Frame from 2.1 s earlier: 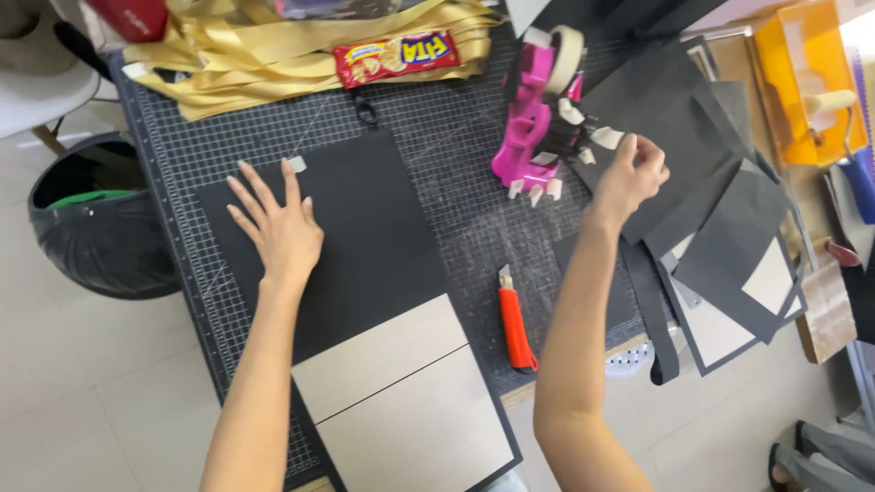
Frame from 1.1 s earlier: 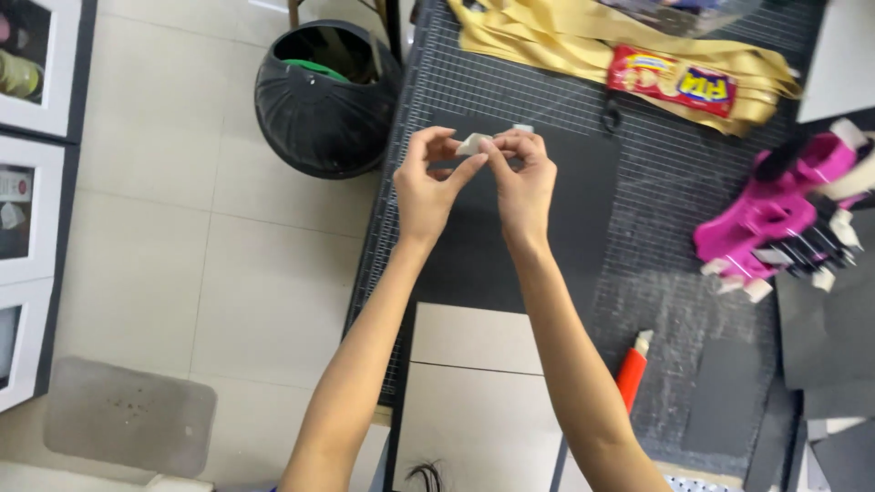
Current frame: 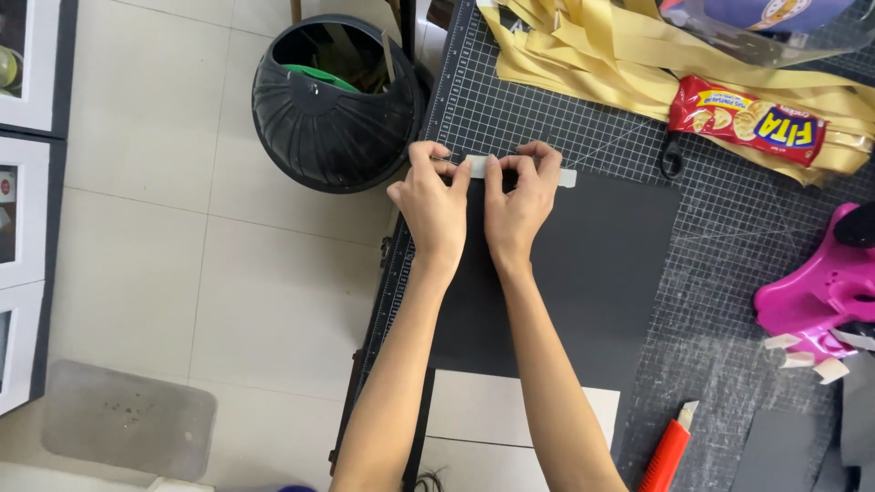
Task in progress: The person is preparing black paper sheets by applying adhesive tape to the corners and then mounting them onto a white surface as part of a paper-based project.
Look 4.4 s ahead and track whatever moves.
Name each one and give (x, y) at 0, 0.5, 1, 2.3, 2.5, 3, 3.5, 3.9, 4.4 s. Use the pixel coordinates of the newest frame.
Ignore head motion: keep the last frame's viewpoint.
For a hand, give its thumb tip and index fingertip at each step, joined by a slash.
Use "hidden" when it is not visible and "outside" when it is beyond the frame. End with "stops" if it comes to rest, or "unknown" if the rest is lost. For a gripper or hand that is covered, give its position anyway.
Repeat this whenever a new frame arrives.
left hand: (467, 165)/(450, 155) (463, 161)/(441, 154) (461, 161)/(443, 155) (459, 148)/(427, 126) (456, 149)/(424, 122) (441, 157)/(429, 125) (566, 218)/(587, 196) (665, 323)/(677, 271) (690, 389)/(722, 371)
right hand: (493, 158)/(497, 171) (491, 154)/(496, 169) (489, 151)/(495, 168) (501, 144)/(514, 147) (490, 139)/(519, 137) (575, 174)/(586, 153) outside/(846, 358) (822, 368)/(820, 370) (841, 375)/(850, 379)

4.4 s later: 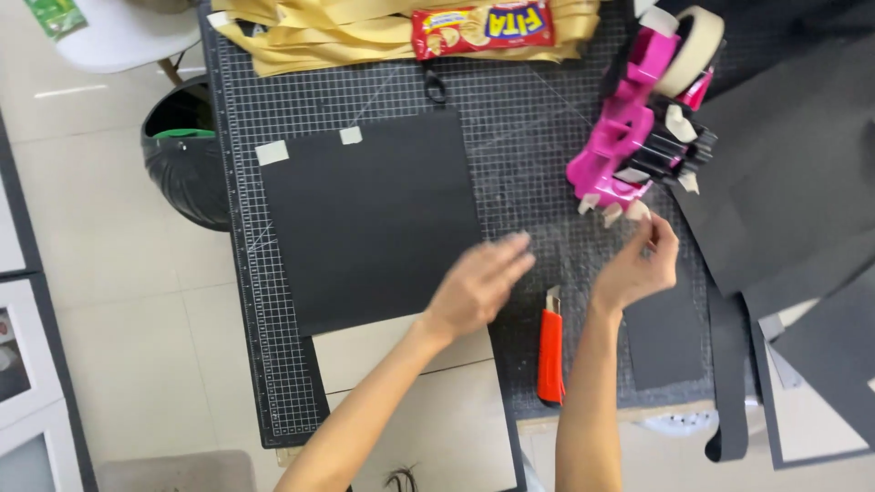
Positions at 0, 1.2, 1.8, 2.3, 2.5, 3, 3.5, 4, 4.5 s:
piece of masking tape: (637, 210) (452, 108) (435, 108) stops
left hand: (512, 275)/(529, 249) (423, 138)/(436, 109) (430, 111)/(425, 116) (435, 116)/(432, 121) (435, 116)/(433, 123) (437, 115)/(433, 121) (430, 113)/(419, 111) (431, 107)/(415, 96) (429, 111)/(421, 93)
right hand: (644, 215)/(650, 216) (460, 109)/(462, 111) (447, 107)/(449, 104) (455, 109)/(457, 108) (453, 110)/(455, 110) (454, 107)/(459, 109) (461, 111)/(477, 108) (454, 92)/(475, 104) (460, 97)/(467, 104)

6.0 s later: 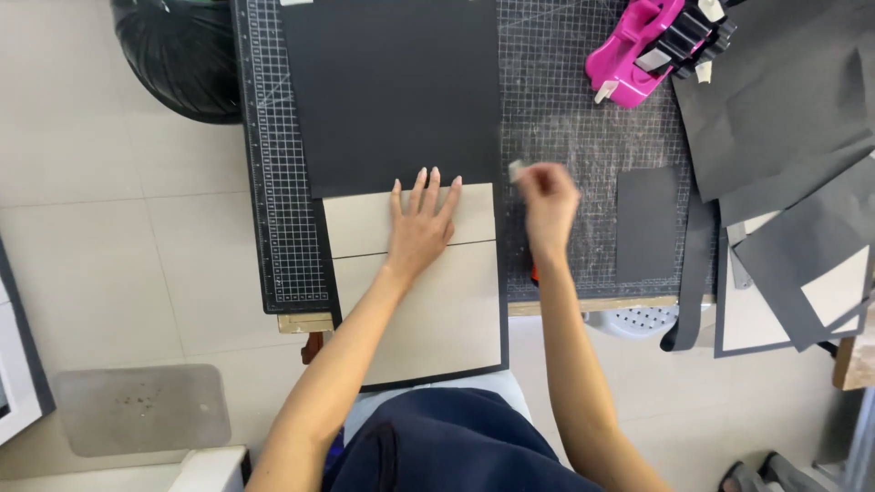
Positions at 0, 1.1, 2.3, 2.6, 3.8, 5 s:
piece of masking tape: (517, 171) (480, 185) stops
piece of masking tape: hidden hidden hidden hidden (538, 87) (319, 203)
left hand: (449, 216)/(463, 182) (453, 218)/(475, 193) (440, 211)/(453, 184) (378, 227)/(361, 186) (360, 232)/(336, 196) (357, 234)/(346, 207)
right hand: (522, 169)/(526, 170) (485, 175)/(512, 165) (705, 71)/(715, 75) (658, 71)/(668, 80) (529, 96)/(534, 88) (327, 204)/(302, 173)

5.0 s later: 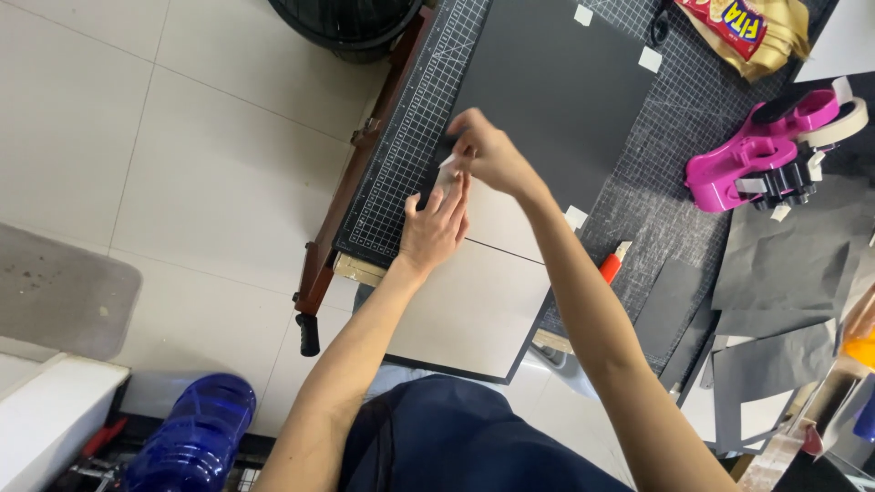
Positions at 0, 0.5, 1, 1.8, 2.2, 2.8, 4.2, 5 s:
piece of masking tape: (448, 165) (481, 201) (472, 235) (441, 228) (454, 228) (432, 168) (434, 165) (421, 159)
left hand: (463, 209)/(470, 181) (483, 200)/(475, 197) (476, 225)/(469, 232) (453, 219)/(439, 229) (431, 195)/(429, 208) (442, 192)/(432, 178) (439, 159)/(459, 104) (421, 148)/(454, 100)
right hand: (455, 170)/(450, 132) (481, 214)/(475, 154) (471, 237)/(482, 235) (447, 233)/(452, 231) (439, 240)/(444, 249) (437, 159)/(444, 161) (434, 165)/(457, 128) (427, 160)/(441, 135)

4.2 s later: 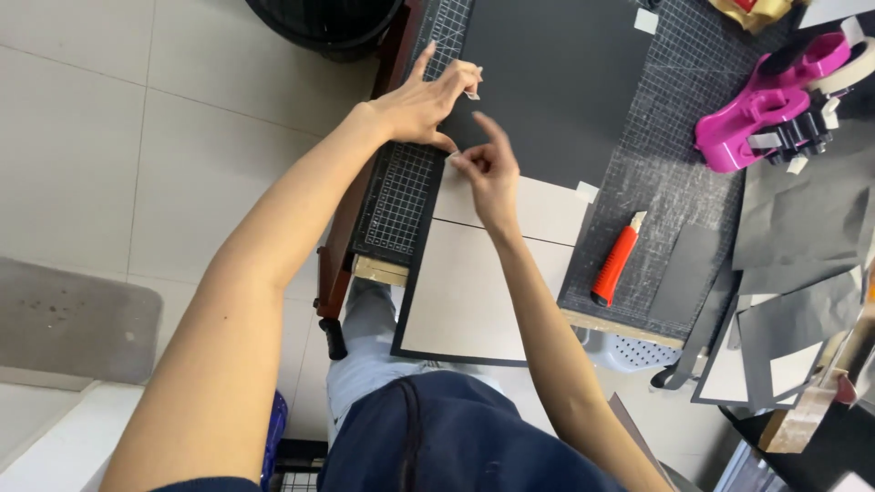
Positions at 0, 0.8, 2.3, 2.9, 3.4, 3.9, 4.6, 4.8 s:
piece of masking tape: (473, 94) (467, 98) (480, 138) (491, 233) (521, 236) (520, 246) (549, 197) (529, 170)
left hand: (454, 150)/(470, 92) (435, 141)/(465, 88) (474, 172)/(482, 133) (486, 235)/(491, 232) (512, 241)/(516, 239) (524, 253)/(546, 215) (496, 190)/(518, 170) (500, 196)/(516, 176)
right hand: (452, 157)/(472, 117) (443, 153)/(455, 126) (492, 142)/(489, 124) (499, 239)/(507, 227) (515, 245)/(528, 226) (512, 257)/(526, 234) (553, 197)/(557, 196) (534, 171)/(537, 173)

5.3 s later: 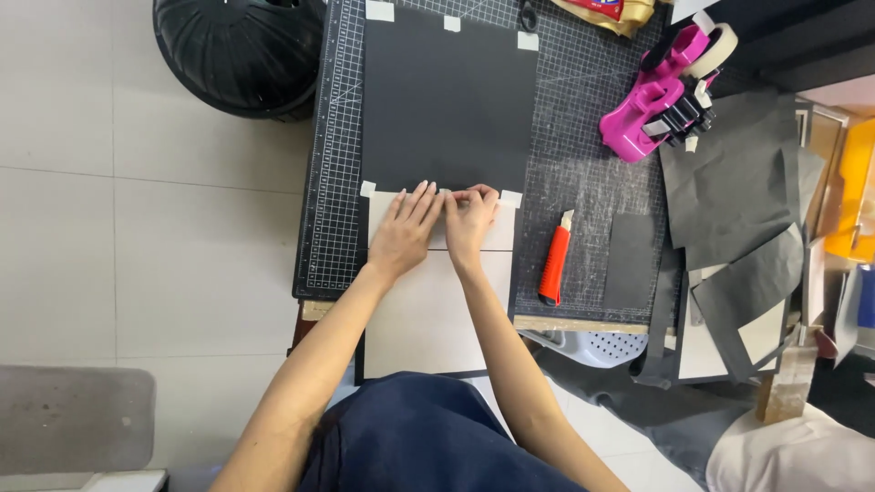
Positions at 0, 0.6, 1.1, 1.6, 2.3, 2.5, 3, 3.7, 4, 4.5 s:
piece of masking tape: (690, 142) (690, 142) (690, 142) (699, 135) (525, 144) (425, 109) (386, 61) (361, 68) stops
left hand: (429, 223)/(443, 196) (427, 222)/(435, 201) (427, 221)/(438, 197) (433, 217)/(443, 193) (429, 221)/(441, 193) (430, 221)/(438, 194) (403, 176)/(409, 166) (373, 133)/(372, 107) stops
right hand: (446, 196)/(452, 202) (452, 184)/(465, 190) (465, 183)/(472, 181) (689, 141)/(704, 139) (527, 148)/(533, 145) (424, 114)/(430, 104) (399, 53)/(399, 53) (362, 66)/(371, 72) stops

